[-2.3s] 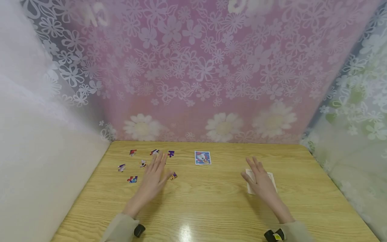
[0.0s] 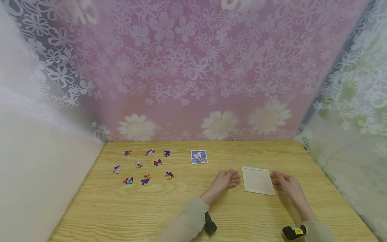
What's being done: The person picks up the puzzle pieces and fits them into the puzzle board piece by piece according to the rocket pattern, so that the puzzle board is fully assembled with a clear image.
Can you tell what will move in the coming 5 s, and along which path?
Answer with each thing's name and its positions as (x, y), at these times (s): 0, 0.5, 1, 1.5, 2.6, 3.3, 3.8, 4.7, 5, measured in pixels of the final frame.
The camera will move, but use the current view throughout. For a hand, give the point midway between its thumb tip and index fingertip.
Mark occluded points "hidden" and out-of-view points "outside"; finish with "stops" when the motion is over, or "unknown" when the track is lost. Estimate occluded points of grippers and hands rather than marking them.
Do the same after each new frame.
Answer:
square wooden puzzle board: (258, 181) (255, 181) (253, 181) (248, 181) (238, 182) (233, 183) (228, 184) (218, 183) (214, 184)
left hand: (239, 171) (240, 173) (237, 173) (233, 173) (224, 175) (219, 176) (213, 177) (204, 177) (200, 178)
right hand: (277, 171) (275, 171) (272, 172) (267, 172) (258, 172) (253, 173) (247, 173) (237, 173) (234, 173)

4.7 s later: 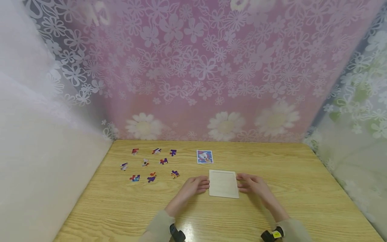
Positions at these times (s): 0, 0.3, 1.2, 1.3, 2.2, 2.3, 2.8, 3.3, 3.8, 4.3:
square wooden puzzle board: (223, 184) (220, 184) (213, 183) (213, 183) stops
left hand: (209, 177) (206, 178) (199, 177) (198, 177) (195, 177) (194, 177) (186, 171) (176, 162) (157, 150) (142, 140)
right hand: (243, 174) (240, 174) (233, 173) (232, 173) (229, 173) (230, 173) (229, 176) (225, 185) unknown

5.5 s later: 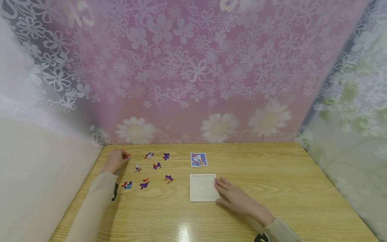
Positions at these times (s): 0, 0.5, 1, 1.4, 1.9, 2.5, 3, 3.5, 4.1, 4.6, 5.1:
red corner puzzle piece: (127, 157) (128, 156) (140, 152) (154, 151) (174, 157) (188, 166) (193, 178) stops
left hand: (133, 158) (132, 153) (145, 149) (158, 148) (176, 154) (191, 163) (197, 174) (198, 177) (200, 178) (199, 177) (194, 162)

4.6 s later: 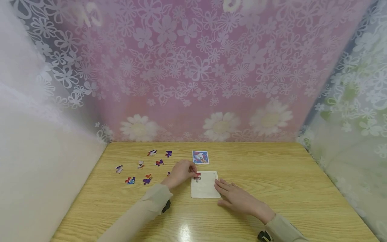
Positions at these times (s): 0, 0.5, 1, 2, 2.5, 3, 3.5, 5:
white, red and purple puzzle piece: (152, 153) (152, 153) (152, 153) (152, 153) (152, 152) (153, 149) (159, 147) (204, 167)
left hand: (201, 174) (196, 159) (179, 148) (157, 148) (156, 152) (157, 147) (162, 146) (207, 165)

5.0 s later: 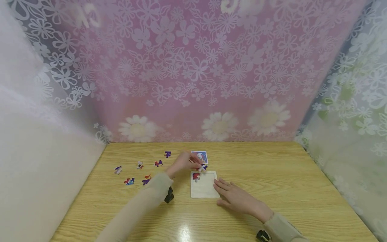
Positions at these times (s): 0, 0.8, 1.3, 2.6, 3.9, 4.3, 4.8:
white, red and purple puzzle piece: (203, 167) (205, 177) stops
left hand: (206, 165) (207, 173) (207, 173) (196, 155) (173, 155) (172, 152) (177, 147)

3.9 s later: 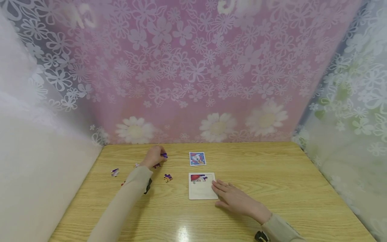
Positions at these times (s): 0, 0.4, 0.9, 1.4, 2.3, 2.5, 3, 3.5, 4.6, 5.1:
dark purple corner puzzle piece: (164, 155) (165, 156) (170, 153) (184, 152) (211, 173) (212, 176) (210, 178) stops
left hand: (170, 156) (170, 153) (175, 149) (190, 149) (216, 168) (217, 171) (216, 173) (215, 177) (212, 170) (203, 160)

